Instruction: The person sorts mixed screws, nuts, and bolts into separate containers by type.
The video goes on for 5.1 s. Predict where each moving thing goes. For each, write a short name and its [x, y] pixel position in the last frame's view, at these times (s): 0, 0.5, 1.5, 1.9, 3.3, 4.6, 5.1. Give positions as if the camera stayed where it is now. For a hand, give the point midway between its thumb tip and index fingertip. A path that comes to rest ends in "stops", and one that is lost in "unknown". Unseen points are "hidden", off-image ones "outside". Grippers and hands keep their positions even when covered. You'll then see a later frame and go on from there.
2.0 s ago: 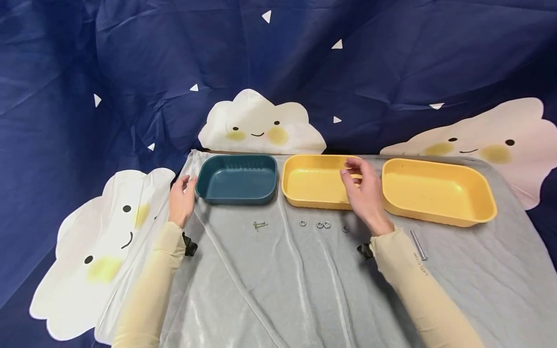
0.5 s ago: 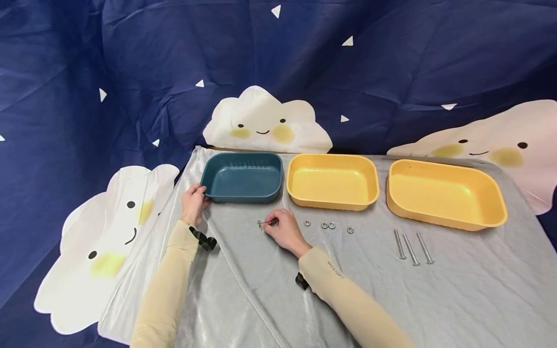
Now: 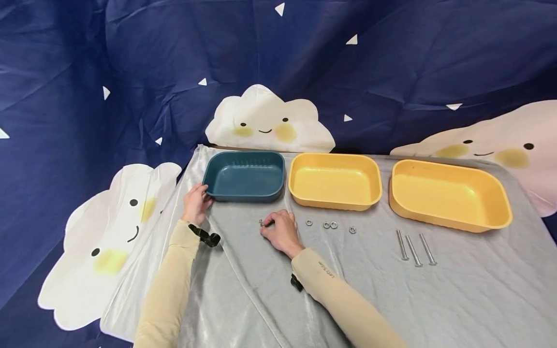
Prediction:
small brass screw: [261, 223] [261, 223] [260, 223] [262, 222] [264, 201] [268, 189] [272, 190]
right hand: [269, 228] [269, 227] [271, 227] [271, 225] [274, 205] [279, 191] [279, 190]

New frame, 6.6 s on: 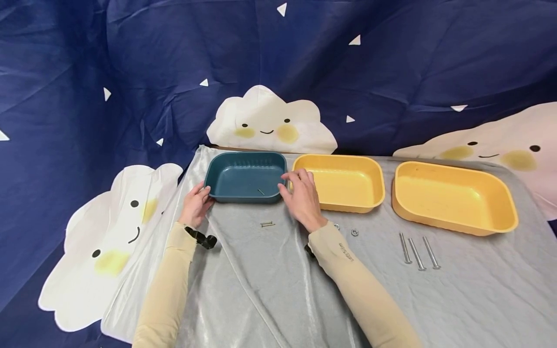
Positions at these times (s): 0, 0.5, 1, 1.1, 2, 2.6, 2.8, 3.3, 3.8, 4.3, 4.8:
right hand: [287, 182] [280, 194] [280, 214] [280, 216] [279, 225] [278, 224] [279, 224] [280, 226] [281, 227] stops

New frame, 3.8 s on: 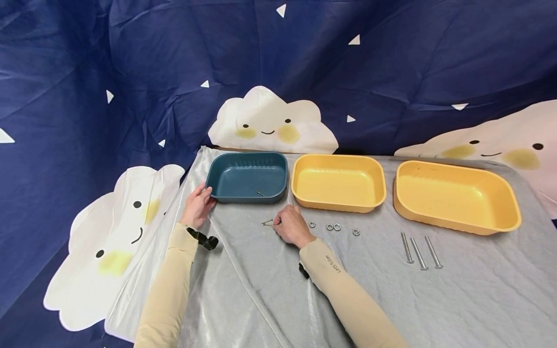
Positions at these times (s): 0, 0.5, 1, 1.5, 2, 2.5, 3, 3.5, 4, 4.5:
small brass screw: [269, 225] [269, 226] [267, 227] [267, 224] [262, 218] [264, 205] [269, 193] [273, 189] [273, 192] [276, 194]
right hand: [282, 227] [283, 230] [281, 231] [280, 228] [278, 221] [279, 210] [282, 198] [286, 192] stops

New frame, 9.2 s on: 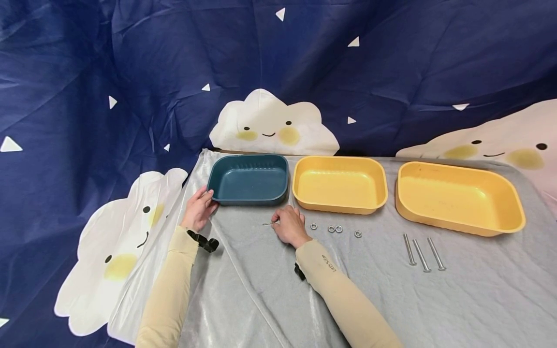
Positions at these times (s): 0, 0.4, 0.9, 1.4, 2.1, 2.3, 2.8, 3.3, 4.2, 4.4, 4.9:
small metal screw: [268, 224] [268, 225] [270, 224] [270, 225] [272, 227] [272, 228] [270, 218] [267, 207] [273, 194] stops
right hand: [279, 224] [279, 224] [280, 227] [280, 227] [281, 228] [281, 227] [280, 221] [281, 211] [286, 196] stops

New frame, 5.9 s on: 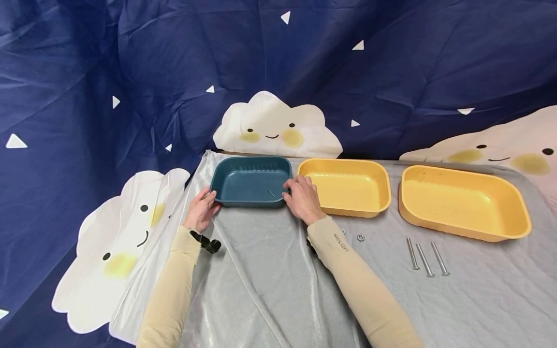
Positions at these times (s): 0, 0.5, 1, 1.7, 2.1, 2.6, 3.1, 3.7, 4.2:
left hand: [222, 188] [222, 188] [221, 188] [220, 189] [219, 189] [215, 186] [248, 175] [310, 214] [325, 228]
right hand: [290, 190] [293, 191] [299, 190] [320, 183] [348, 177] [381, 177] [390, 181] [393, 191] [395, 194]

